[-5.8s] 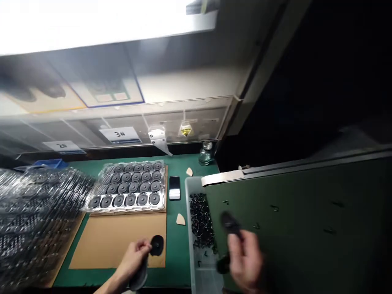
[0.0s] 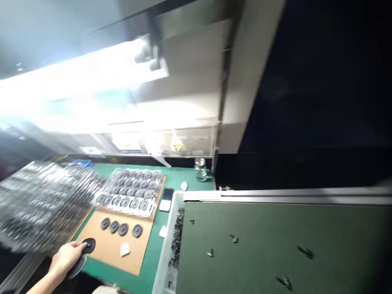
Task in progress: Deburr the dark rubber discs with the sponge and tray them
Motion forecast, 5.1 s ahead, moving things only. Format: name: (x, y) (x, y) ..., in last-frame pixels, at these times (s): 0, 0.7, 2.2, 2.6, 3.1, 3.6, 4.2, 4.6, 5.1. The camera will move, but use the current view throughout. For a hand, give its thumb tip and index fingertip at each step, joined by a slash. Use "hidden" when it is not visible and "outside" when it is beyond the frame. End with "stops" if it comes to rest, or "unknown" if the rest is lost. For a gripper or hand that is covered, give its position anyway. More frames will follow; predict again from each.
cream wedge sponge: (125, 249) (125, 249) (125, 249) (125, 249) (123, 255) (124, 256) (90, 279) outside outside
dark rubber disc: (77, 266) (84, 253) outside outside (63, 293) (65, 293) (61, 286) outside outside
dark rubber disc: (89, 246) (101, 239) stops
dark rubber disc: hidden (116, 236) (113, 245) stops
left hand: (97, 239)/(88, 249) (102, 231)/(100, 236) (55, 293)/(72, 285) outside/(73, 278) outside/(75, 277) outside/(77, 279) (53, 291)/(69, 271) outside/(63, 277) (46, 293)/(61, 277)

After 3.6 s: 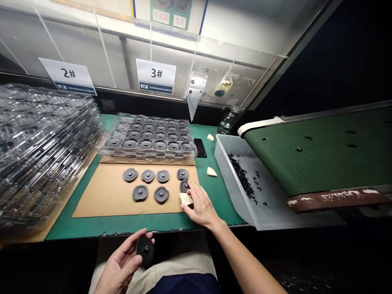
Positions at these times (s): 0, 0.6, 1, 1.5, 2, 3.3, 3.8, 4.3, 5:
cream wedge sponge: (186, 199) (169, 224) (157, 247) (153, 258) (152, 240) (148, 239) (131, 267) (142, 241) (136, 255)
dark rubber disc: (145, 249) (138, 240) (137, 256) (136, 252) (137, 255) (124, 253) (123, 284) (118, 254) (121, 252)
left hand: (142, 250)/(145, 231) (135, 247)/(133, 222) (126, 260)/(132, 230) (123, 254)/(129, 230) (122, 253)/(132, 232) (114, 259)/(117, 233) (118, 254)/(138, 248) (106, 264)/(109, 236) (119, 266)/(113, 233)
right hand: (184, 207)/(187, 198) (172, 217)/(166, 225) (159, 249)/(151, 253) (156, 256)/(158, 268) (156, 250)/(153, 256) (142, 249)/(146, 257) (133, 270)/(124, 266) (135, 252)/(143, 261) (131, 259)/(143, 267)

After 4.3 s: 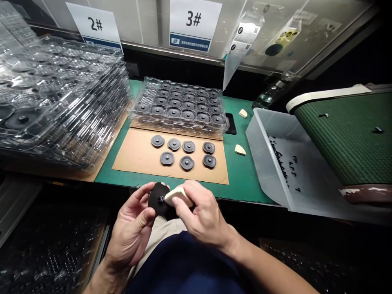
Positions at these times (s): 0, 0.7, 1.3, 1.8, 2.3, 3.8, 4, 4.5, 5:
cream wedge sponge: (177, 195) (171, 206) (162, 216) (183, 215) (183, 214) (153, 228) (150, 228) (164, 212) (195, 213)
dark rubber disc: (160, 199) (161, 199) (164, 225) (168, 203) (170, 202) hidden hidden hidden hidden
left hand: (152, 204)/(150, 184) (161, 209)/(152, 184) (153, 219)/(164, 195) (160, 206)/(161, 186) (149, 205)/(143, 187) (66, 252)/(67, 254) (49, 273)/(48, 275) (87, 214)/(91, 209) (162, 139)/(158, 134)
right hand: (176, 201)/(183, 210) (171, 206)/(183, 214) (169, 214)/(159, 210) (177, 194)/(182, 211) (180, 195)/(188, 210) (144, 219)/(153, 216) (143, 220)/(151, 217) (161, 210)/(165, 201) (194, 210)/(191, 204)

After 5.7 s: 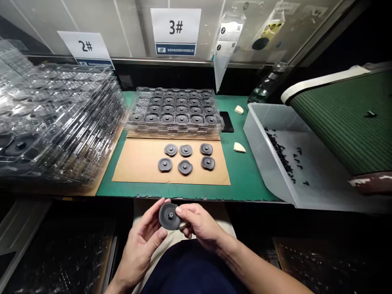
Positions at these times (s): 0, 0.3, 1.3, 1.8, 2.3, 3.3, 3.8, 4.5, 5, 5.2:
cream wedge sponge: (183, 224) (185, 198) (180, 209) (182, 221) (176, 217) (174, 211) (171, 214) (171, 214) (163, 213) (158, 224)
dark rubber disc: (170, 216) (167, 217) (162, 219) (164, 222) (167, 226) (163, 222) (156, 212) (157, 214) (155, 222) (158, 235)
left hand: (165, 227)/(162, 200) (166, 226)/(163, 199) (151, 214)/(158, 199) (153, 213)/(164, 202) (155, 215)/(168, 205) (152, 215)/(160, 202) (147, 222)/(145, 200) (150, 224)/(148, 200) (140, 224)/(148, 202) (146, 220)/(162, 216)
right hand: (175, 207)/(178, 222) (188, 201)/(184, 199) (188, 218)/(181, 221) (188, 223)/(185, 229) (186, 224)/(175, 224) (179, 216)/(174, 220) (172, 214)/(180, 222) (170, 214)/(177, 222) (167, 217)/(164, 218) (165, 225)/(157, 222)

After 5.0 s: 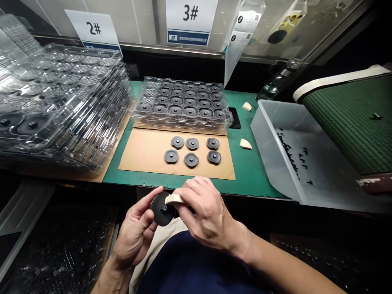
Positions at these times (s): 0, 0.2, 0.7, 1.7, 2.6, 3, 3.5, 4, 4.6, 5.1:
cream wedge sponge: (175, 199) (170, 210) (174, 199) (186, 209) (178, 220) (174, 224) (146, 247) (159, 206) (168, 177) (167, 177)
dark rubber disc: (164, 209) (166, 221) (165, 207) (163, 202) (164, 215) (163, 207) (137, 230) (74, 264) (66, 268) hidden
left hand: (153, 208)/(159, 189) (157, 205)/(172, 203) (153, 202)/(160, 191) (153, 205)/(154, 184) (171, 201)/(167, 201) (164, 214)/(161, 192) (128, 223)/(134, 222) outside/(56, 289) (63, 260)/(61, 264) (72, 245)/(71, 247)
right hand: (180, 202)/(176, 204) (178, 211)/(169, 208) (180, 206)/(179, 206) (183, 196)/(181, 205) (170, 218)/(182, 230) (171, 208)/(175, 219) (137, 236)/(149, 238) unknown

